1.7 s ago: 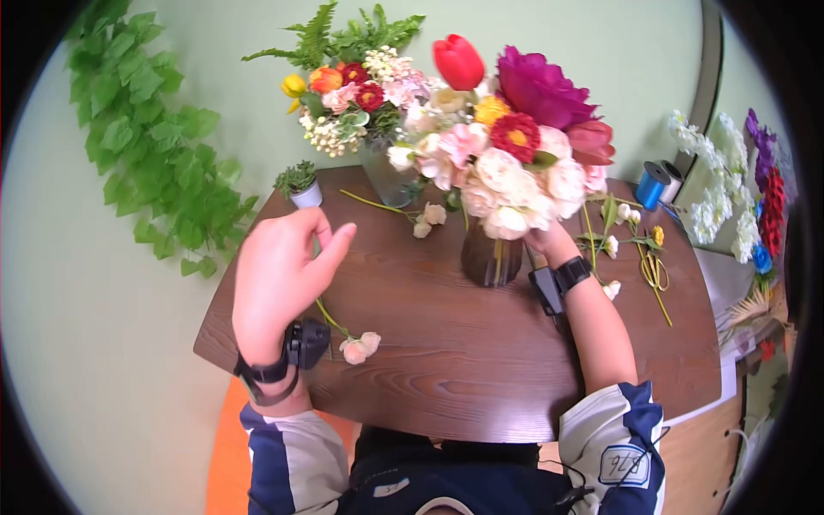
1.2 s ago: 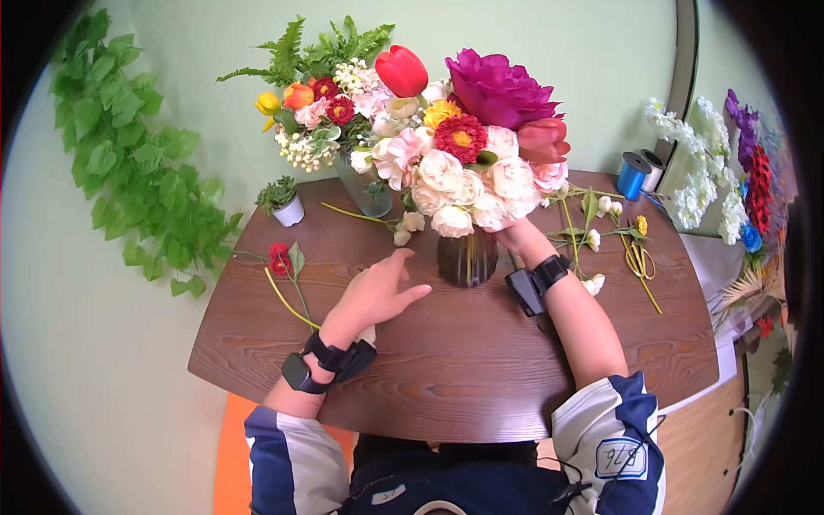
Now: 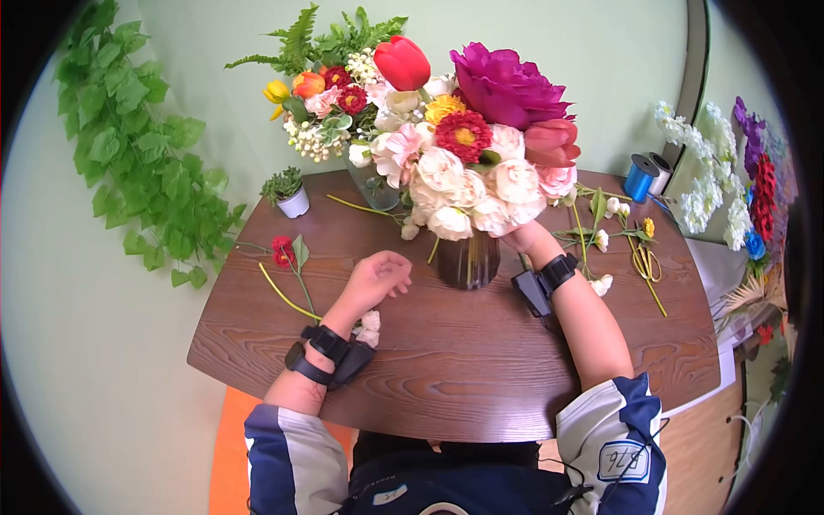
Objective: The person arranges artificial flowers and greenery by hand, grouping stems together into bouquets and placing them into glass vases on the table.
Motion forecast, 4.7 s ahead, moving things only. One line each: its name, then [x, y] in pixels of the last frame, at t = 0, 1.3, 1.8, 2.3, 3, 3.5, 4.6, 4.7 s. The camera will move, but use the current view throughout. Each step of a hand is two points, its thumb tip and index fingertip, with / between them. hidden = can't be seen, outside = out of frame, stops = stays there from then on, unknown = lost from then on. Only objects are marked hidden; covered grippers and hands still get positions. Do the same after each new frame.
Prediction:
dark glass vase with mixed bouquet: [470, 200] [480, 210] [479, 209] [478, 209] [477, 209] [478, 209] [428, 212] [427, 213]
dark red flower on bare stem: [276, 245] [276, 245] [276, 245] [276, 245] [300, 253] [348, 256] [187, 218] [170, 233]
red flower stem with green leaf: [299, 265] [299, 265] [306, 254] [344, 247] [342, 266] stops
left hand: [406, 269]/[408, 267] [390, 262]/[379, 272] [315, 260]/[297, 254] [338, 256]/[333, 258] [314, 259]/[311, 245] [313, 263]/[319, 249] [222, 224]/[229, 217] [207, 228]/[216, 221]
right hand: [487, 235]/[469, 186] [506, 189]/[475, 187] unknown

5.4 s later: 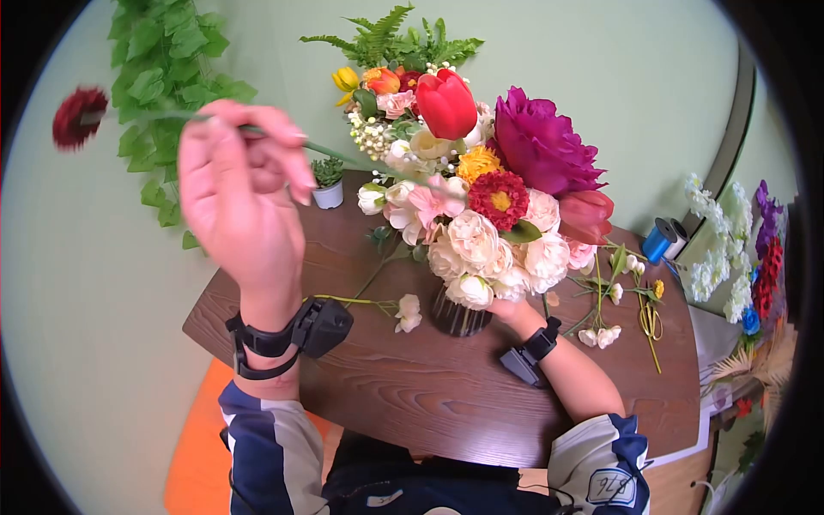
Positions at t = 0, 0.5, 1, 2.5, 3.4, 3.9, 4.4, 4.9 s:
dark red flower on bare stem: [193, 117] [215, 130] [294, 131] [411, 205] [455, 190] stops
left hand: [206, 130]/[238, 110] [309, 151]/[328, 143] [414, 184]/[429, 188] [459, 209]/[461, 191] [430, 194]/[440, 183] [393, 193]/[410, 171] [393, 188]/[401, 161] [382, 194]/[371, 204]

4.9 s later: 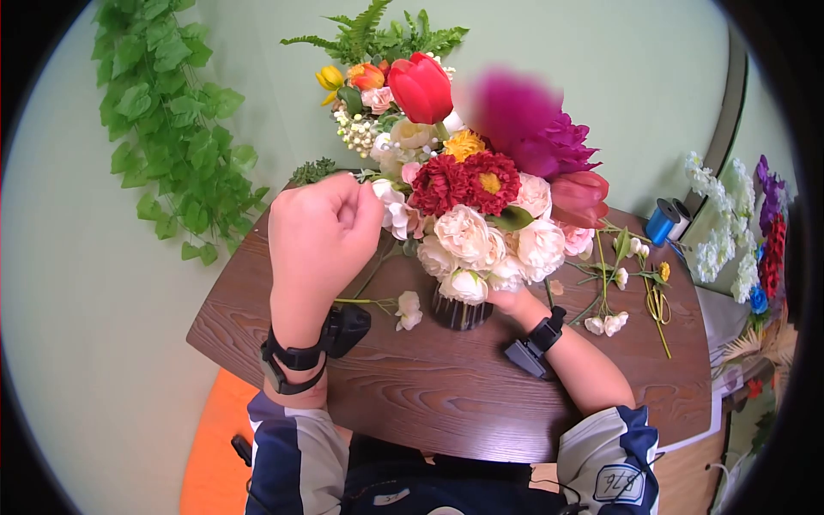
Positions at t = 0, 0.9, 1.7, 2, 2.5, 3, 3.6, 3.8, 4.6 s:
dark glass vase with mixed bouquet: [479, 237] [477, 229] [477, 229] [470, 229] [457, 227] stops
dark red flower on bare stem: [438, 185] [438, 185] [438, 174] [427, 169] [397, 163] [387, 163] [381, 166] stops
pale pink rose sprig: [382, 304] [407, 280] [350, 276] [326, 273] hidden hidden hidden hidden hidden
white bud sprig with dark green stem: hidden hidden [598, 221] [598, 221] [598, 221] [598, 221] [598, 221] [582, 207] [583, 204]
left hand: [367, 192]/[356, 203] [403, 306]/[398, 297] [413, 246]/[422, 208] [422, 255]/[424, 223] [404, 263]/[404, 230] [393, 246]/[387, 214] [387, 239]/[379, 216] unknown
right hand: [460, 293]/[461, 243] [469, 286]/[468, 236] [466, 286]/[466, 232] [463, 286]/[465, 233] [457, 283]/[467, 218] [456, 284]/[468, 217] [533, 228]/[539, 203] [580, 229]/[590, 218] [561, 218]/[559, 214]

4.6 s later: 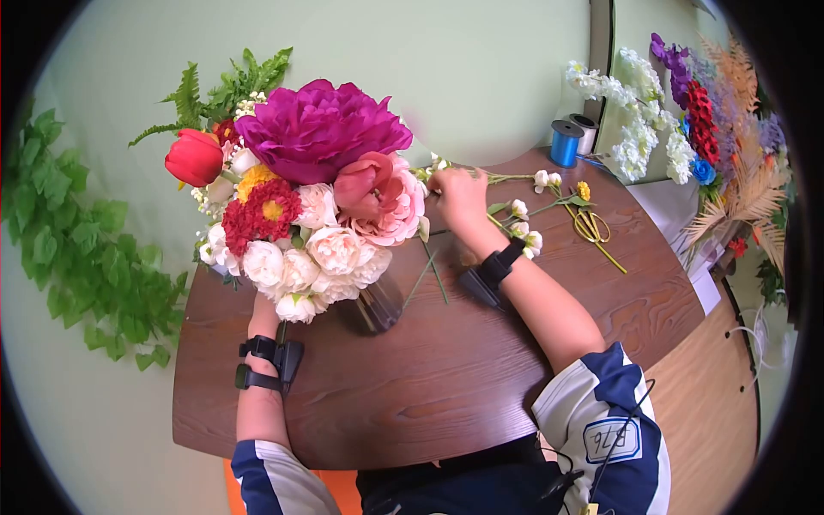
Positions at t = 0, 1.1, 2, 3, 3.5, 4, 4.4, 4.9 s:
dark glass vase with mixed bouquet: [335, 246] hidden [353, 242] hidden hidden hidden [372, 264] [372, 264]
dark red flower on bare stem: [239, 225] hidden [291, 213] hidden hidden hidden [284, 246] [289, 243]
white rose spray with yellow-green stem: [496, 221] [440, 215] [638, 139] [547, 105] [545, 118] [549, 149] [538, 193] [477, 100]
right hand: [441, 190]/[436, 188] [462, 122]/[450, 101] [630, 135]/[573, 129] [549, 104]/[503, 131] [452, 151]/[425, 166] [411, 204]/[406, 197] [429, 191]/[421, 172] [426, 169]/[418, 172]

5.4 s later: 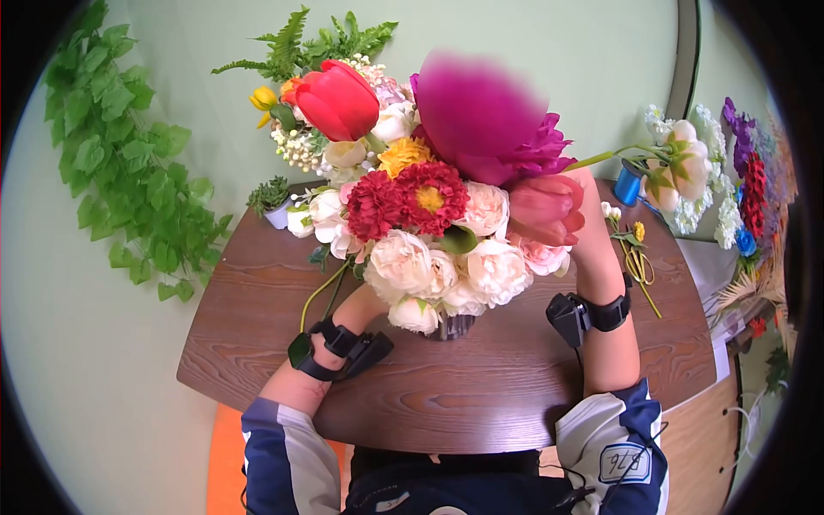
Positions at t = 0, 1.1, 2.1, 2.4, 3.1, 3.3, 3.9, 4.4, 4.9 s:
dark red flower on bare stem: [373, 205] [377, 204] [387, 215] [381, 214] [377, 215] [378, 215] [383, 214] [372, 215] [381, 215]
white rose spray with yellow-green stem: [618, 153] [595, 130] [612, 148] [592, 143] [575, 134] [577, 110] [603, 162] [589, 144] [577, 126]
left hand: [389, 281]/[411, 264] [386, 266]/[413, 257] [383, 269]/[414, 266] [365, 281]/[397, 279] [370, 275]/[403, 276] [369, 272]/[402, 274] [367, 267]/[402, 268] [364, 272]/[400, 273] [366, 276]/[398, 278]
right hand: [515, 200]/[511, 192] [550, 162]/[544, 172] [558, 178]/[558, 172] [536, 223]/[528, 193] [492, 246]/[485, 203] [494, 240]/[487, 199] [518, 247]/[509, 201] [494, 257]/[484, 204] [496, 246]/[490, 196]

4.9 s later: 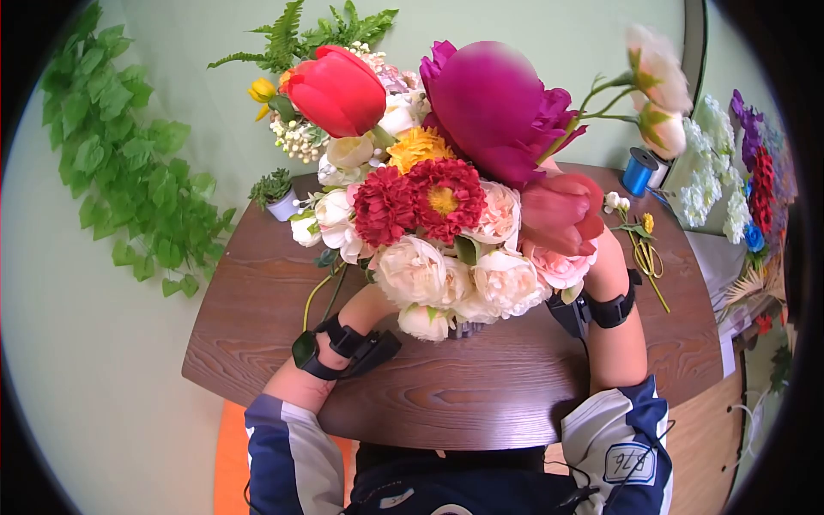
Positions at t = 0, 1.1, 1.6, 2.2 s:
white rose spray with yellow-green stem: [586, 113] [649, 124] [566, 144] [579, 160]
right hand: [502, 238]/[495, 186] [542, 192]/[538, 164] [526, 229]/[519, 191] [526, 223]/[521, 173]

